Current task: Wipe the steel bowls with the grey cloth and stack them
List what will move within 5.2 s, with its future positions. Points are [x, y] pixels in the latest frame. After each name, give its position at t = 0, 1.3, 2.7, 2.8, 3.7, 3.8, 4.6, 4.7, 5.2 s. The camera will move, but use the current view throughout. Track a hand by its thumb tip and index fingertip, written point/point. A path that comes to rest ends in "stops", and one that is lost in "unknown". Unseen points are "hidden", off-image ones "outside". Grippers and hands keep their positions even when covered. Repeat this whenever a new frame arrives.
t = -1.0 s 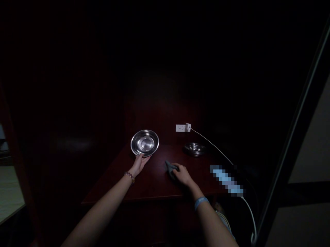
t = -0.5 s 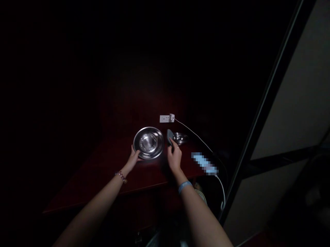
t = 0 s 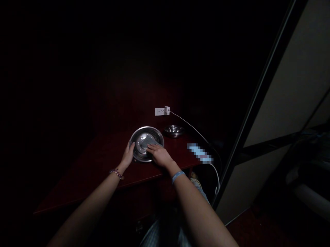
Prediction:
grey cloth: [150, 144] [148, 152] [152, 138] [155, 141] [159, 149] [154, 154] [140, 157] [140, 157] [148, 165]
right hand: [152, 154]/[145, 149] [139, 158]/[145, 158] [145, 148]/[146, 138] [148, 147]/[150, 137] [148, 156]/[153, 151] [141, 159]/[146, 161] [134, 161]/[133, 155] [135, 159]/[134, 156] [143, 154]/[145, 159]

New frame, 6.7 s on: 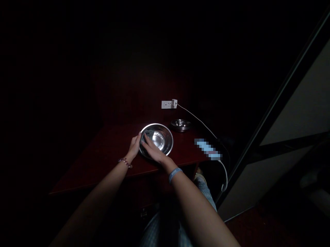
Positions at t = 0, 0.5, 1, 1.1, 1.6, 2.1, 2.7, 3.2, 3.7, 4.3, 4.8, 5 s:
grey cloth: [146, 139] [154, 139] [162, 138] [162, 137] [159, 133] [150, 138] [145, 142] [160, 149] [153, 129] [159, 134] [158, 134] [148, 137]
left hand: [142, 131]/[144, 139] [141, 131]/[143, 138] [141, 131]/[143, 139] [142, 131]/[144, 139] [143, 131]/[145, 139] [143, 132]/[146, 137] [141, 131]/[143, 137] [141, 131]/[143, 139] [134, 129]/[143, 135] [138, 130]/[141, 138] [140, 131]/[142, 140] [142, 132]/[143, 139]

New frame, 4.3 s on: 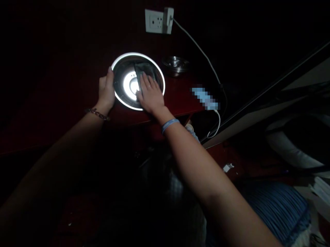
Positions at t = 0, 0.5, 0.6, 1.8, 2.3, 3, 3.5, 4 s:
steel bowl: [137, 81] [138, 84] [140, 86] [137, 83] [137, 84] [142, 90] [132, 77] [122, 67]
grey cloth: [145, 74] [145, 76] [130, 80] [123, 93] [149, 91] [136, 78] [119, 92] [174, 65]
left hand: [108, 65]/[117, 80] [112, 66]/[119, 83] [113, 67]/[121, 82] [107, 64]/[117, 82] [109, 64]/[118, 81] [116, 68]/[125, 83] [98, 61]/[114, 77] [107, 73]/[112, 70]
right hand: [134, 91]/[133, 77] [137, 90]/[139, 76] [125, 93]/[125, 78] [116, 109]/[113, 87] [140, 99]/[142, 95] [133, 94]/[130, 76] [123, 89]/[120, 94] [180, 65]/[173, 60]

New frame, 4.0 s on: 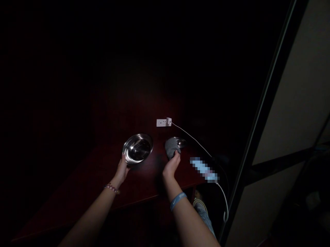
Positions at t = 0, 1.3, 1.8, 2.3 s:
steel bowl: [138, 149] [125, 148] [132, 148] [149, 161]
grey cloth: [172, 147] hidden [148, 168] [146, 179]
left hand: [128, 154]/[131, 151] [123, 156]/[125, 155] [127, 155]/[129, 154] [138, 159]/[137, 155]

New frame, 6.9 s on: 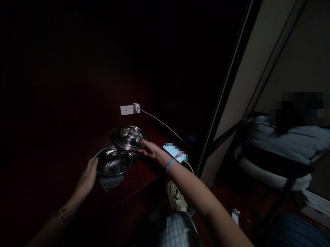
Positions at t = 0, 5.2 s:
steel bowl: [115, 162] [121, 166]
stack of steel bowls: [129, 138] [121, 154]
right hand: [139, 140]/[139, 143] [128, 154]/[135, 149]

